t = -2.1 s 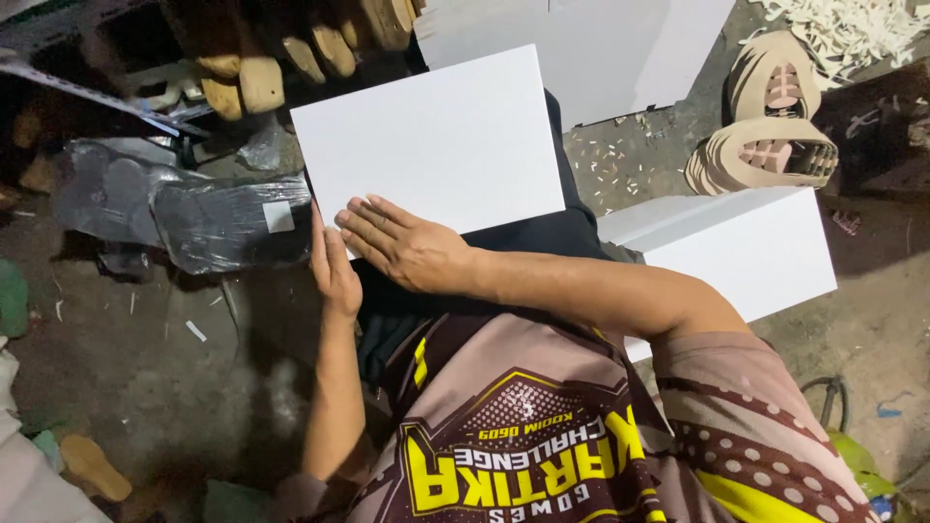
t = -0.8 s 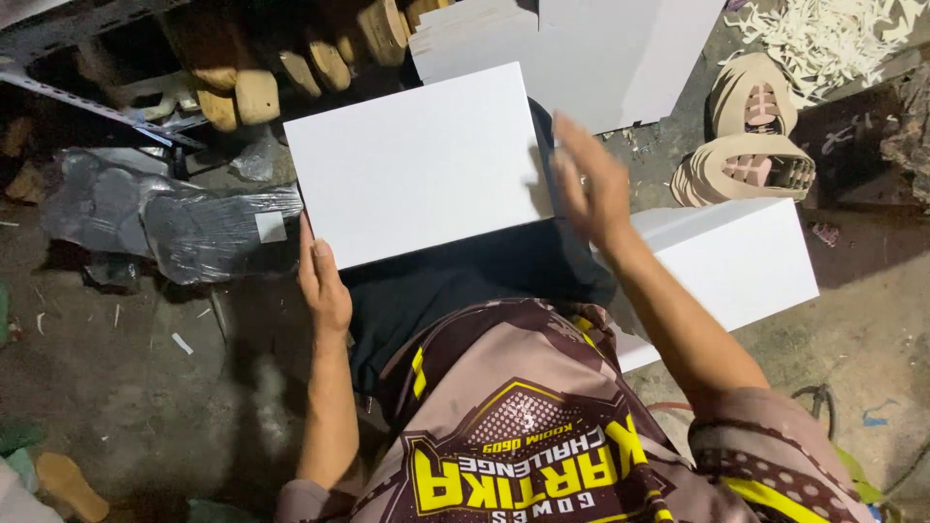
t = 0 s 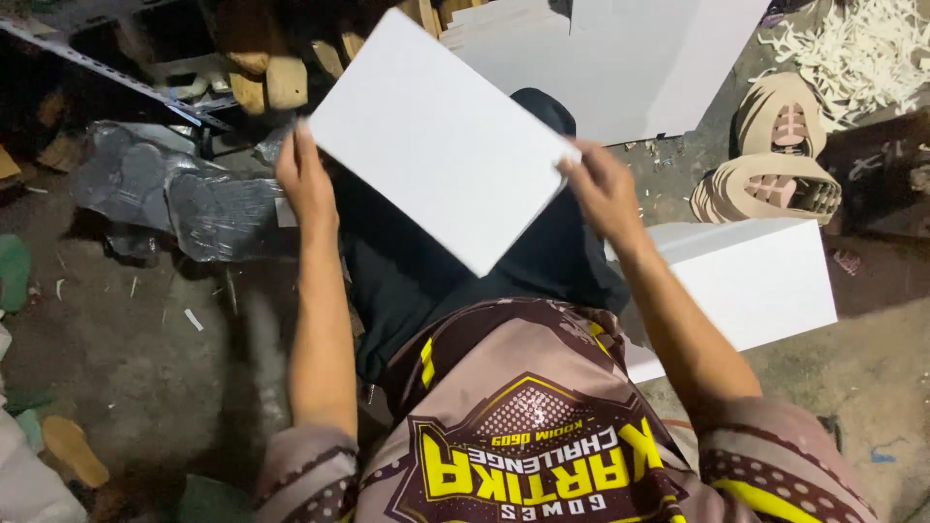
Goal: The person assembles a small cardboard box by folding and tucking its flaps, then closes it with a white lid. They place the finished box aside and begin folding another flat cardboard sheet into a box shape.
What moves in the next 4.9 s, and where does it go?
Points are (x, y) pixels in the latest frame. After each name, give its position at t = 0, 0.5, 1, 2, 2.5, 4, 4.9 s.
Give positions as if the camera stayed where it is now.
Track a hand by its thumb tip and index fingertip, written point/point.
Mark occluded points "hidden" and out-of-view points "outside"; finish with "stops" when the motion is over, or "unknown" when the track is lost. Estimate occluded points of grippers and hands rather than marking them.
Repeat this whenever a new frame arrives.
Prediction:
white cardboard box: (440, 142) (449, 134) (443, 175) (437, 169) (438, 172) (437, 148) (454, 121)
left hand: (305, 125)/(315, 117) (407, 219)/(397, 187) (393, 220)/(360, 190) (366, 185)/(343, 152) (353, 194)/(359, 157) (264, 64)/(291, 53) (345, 155)/(357, 156)
right hand: (559, 162)/(557, 148) (534, 221)/(541, 197) (522, 187)/(519, 173) (498, 153)/(519, 115) (529, 151)/(519, 120) (598, 208)/(584, 234) (538, 149)/(564, 114)

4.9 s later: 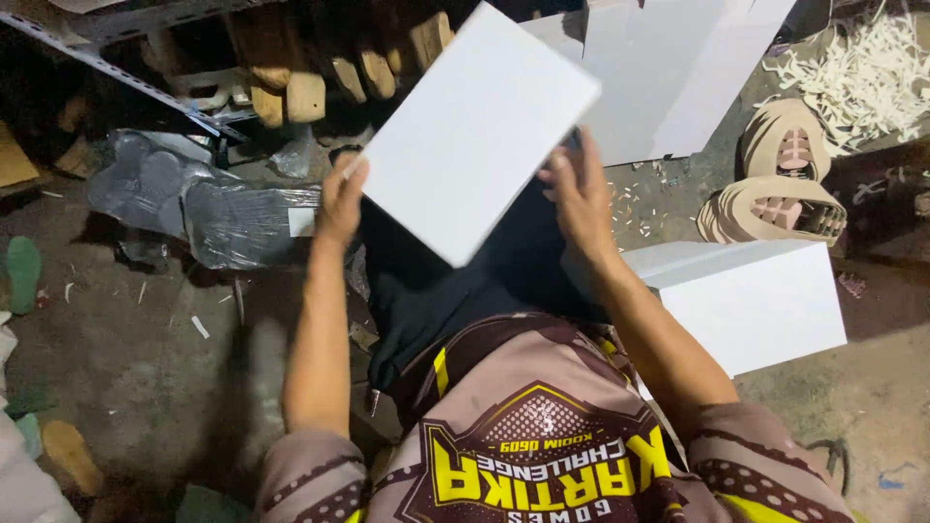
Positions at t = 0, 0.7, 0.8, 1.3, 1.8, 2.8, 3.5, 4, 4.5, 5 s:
white cardboard box: (472, 134) (466, 166) (465, 166) (464, 161) (466, 164) (425, 116) (454, 160) stops
left hand: (364, 164)/(375, 165) (414, 205)/(396, 193) (405, 191)/(391, 172) (395, 179)/(393, 154) (393, 198)/(401, 192) (277, 156)/(262, 139) (317, 135)/(323, 105) (450, 161)/(415, 95) (410, 184)/(381, 141) (275, 228)/(273, 227)
right hand: (554, 162)/(579, 129) (547, 151)/(540, 121) (542, 149)/(539, 119) (522, 145)/(529, 128) (559, 76)/(532, 86) (566, 111)/(583, 81) (571, 217)/(585, 191) (421, 190)/(428, 109) (418, 199)/(432, 123) (574, 126)/(579, 96)

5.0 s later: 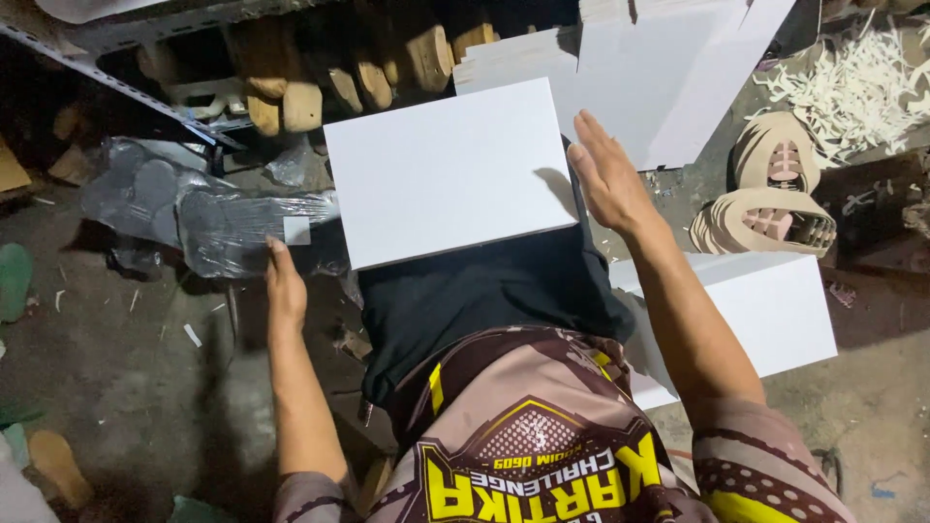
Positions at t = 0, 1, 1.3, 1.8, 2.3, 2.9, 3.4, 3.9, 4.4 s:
white cardboard box: (450, 173) (439, 172) (443, 185) (564, 178) (838, 356) (793, 434) (703, 391) (677, 385) (713, 393)
left hand: (274, 242)/(272, 240) (349, 212)/(339, 183) (344, 206)/(342, 185) (394, 151)/(422, 138) (418, 155)/(422, 158) (407, 162)/(408, 159) (406, 169)/(401, 164) (407, 169)/(394, 162) (414, 170)/(405, 161)
right hand: (572, 145)/(576, 115) (558, 139)/(553, 117) (550, 113)/(551, 97) (699, 184)/(666, 183) (925, 435)/(901, 407) (795, 503)/(774, 488) (690, 451)/(659, 440) (648, 428)/(636, 424) (691, 388)/(715, 375)

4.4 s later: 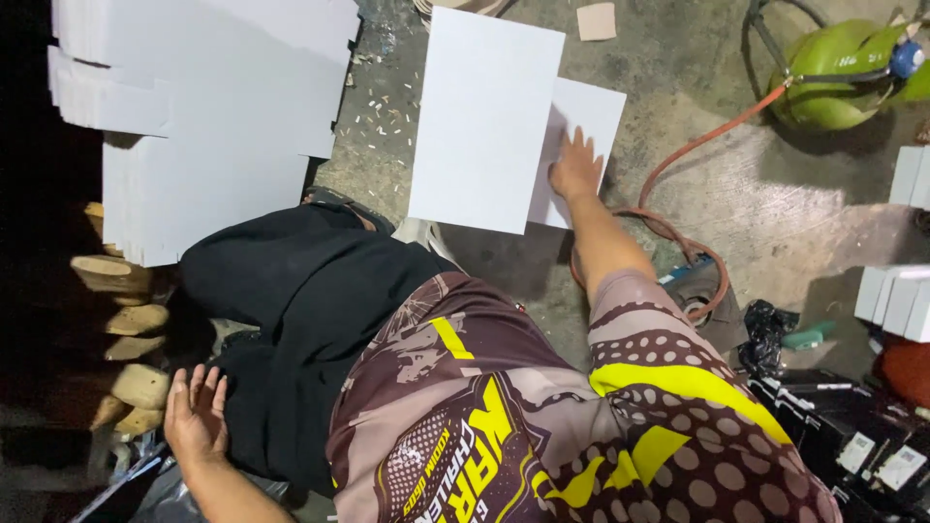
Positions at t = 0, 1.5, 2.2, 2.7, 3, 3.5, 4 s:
white cardboard box: (581, 145) (524, 186) stops
flat die-cut cardboard sheet: (221, 113) (221, 113) (221, 113) (184, 101) (183, 101) (233, 106) (96, 249)
left hand: (177, 382)/(181, 370) (215, 413)/(185, 418) (195, 419)/(175, 417) (190, 416)/(173, 413) (191, 415)/(175, 412) (189, 413)/(171, 413) (178, 374)/(158, 350)
right hand: (563, 168)/(567, 131) (219, 310)/(181, 281) (169, 163)/(147, 144) (131, 129)/(95, 113) (131, 130)/(100, 117) (173, 120)/(177, 112) (25, 284)/(34, 278)

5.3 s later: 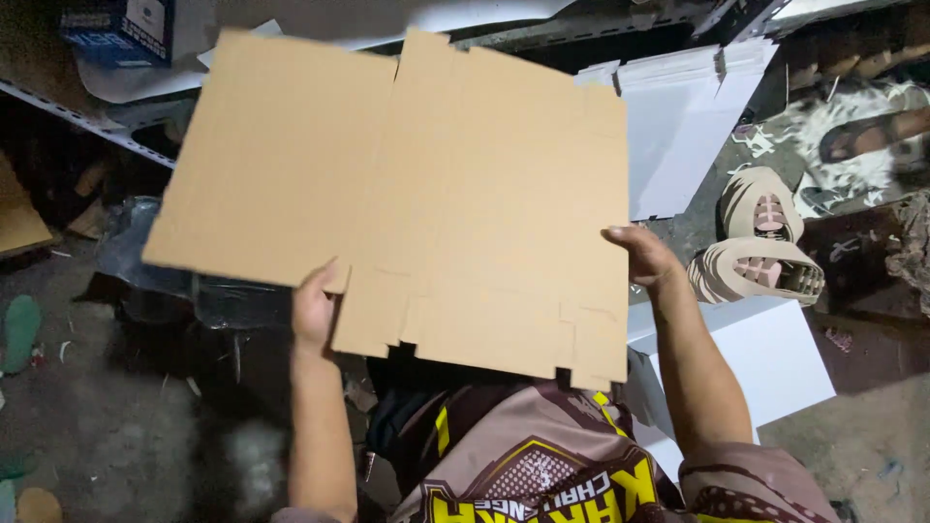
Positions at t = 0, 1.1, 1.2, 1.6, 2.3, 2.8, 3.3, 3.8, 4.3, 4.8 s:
flat die-cut cardboard sheet: (414, 211) (458, 170) (456, 173) (457, 190) (454, 206) (457, 209) (458, 210) (458, 211) (457, 207) (459, 198)
left hand: (344, 265)/(348, 249) (352, 261)/(351, 239) (350, 261)/(349, 238) (345, 262)/(343, 241) (380, 254)/(369, 238) (567, 305)/(569, 278) (569, 292)/(573, 281) (575, 285)/(570, 282) (569, 282)/(571, 283) (298, 282)/(294, 276)
right hand: (611, 235)/(592, 230) (496, 320)/(482, 313) (520, 327)/(505, 318) (623, 258)/(631, 251) (593, 287)/(597, 292) (587, 279)/(590, 282) (584, 286)/(586, 292) (582, 285)/(582, 289) (583, 282)/(582, 290) (636, 266)/(645, 260)

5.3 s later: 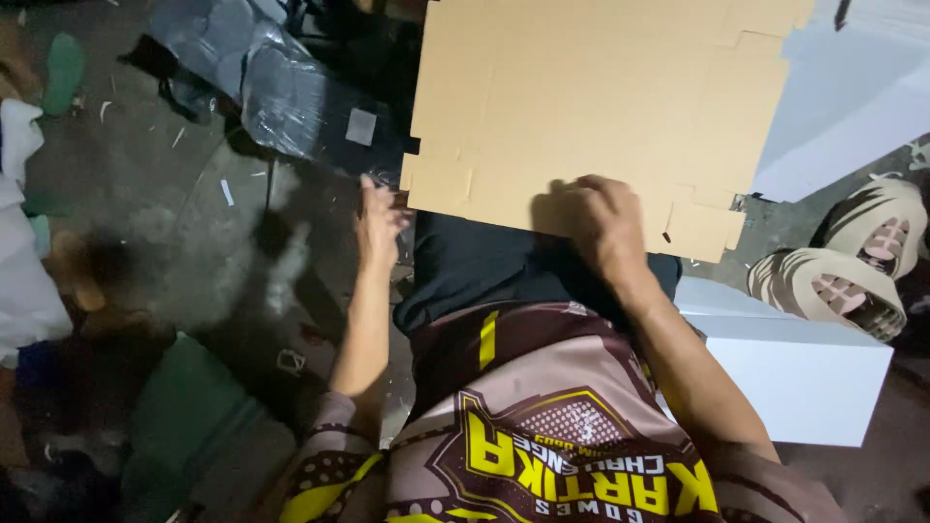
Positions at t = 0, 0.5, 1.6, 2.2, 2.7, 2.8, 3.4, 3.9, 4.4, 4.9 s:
flat die-cut cardboard sheet: (596, 99) (587, 104) (592, 101) (590, 97) (588, 97) (589, 96) (591, 96) (593, 93) (594, 92) (597, 71)
left hand: (370, 179)/(399, 190) (437, 188)/(427, 195) (437, 189)/(425, 212) (438, 189)/(428, 210) (439, 190)/(427, 209) (438, 190)/(427, 210) (438, 188)/(427, 210) (437, 189)/(426, 207) (438, 193)/(430, 207) (418, 181)/(419, 188)
right hand: (572, 206)/(571, 193) (473, 219)/(471, 204) (458, 214)/(463, 203) (454, 214)/(465, 206) (457, 213)/(469, 207) (458, 213)/(469, 208) (464, 209)/(468, 204) (464, 206)/(468, 202) (466, 197)/(472, 199) (567, 192)/(561, 172)

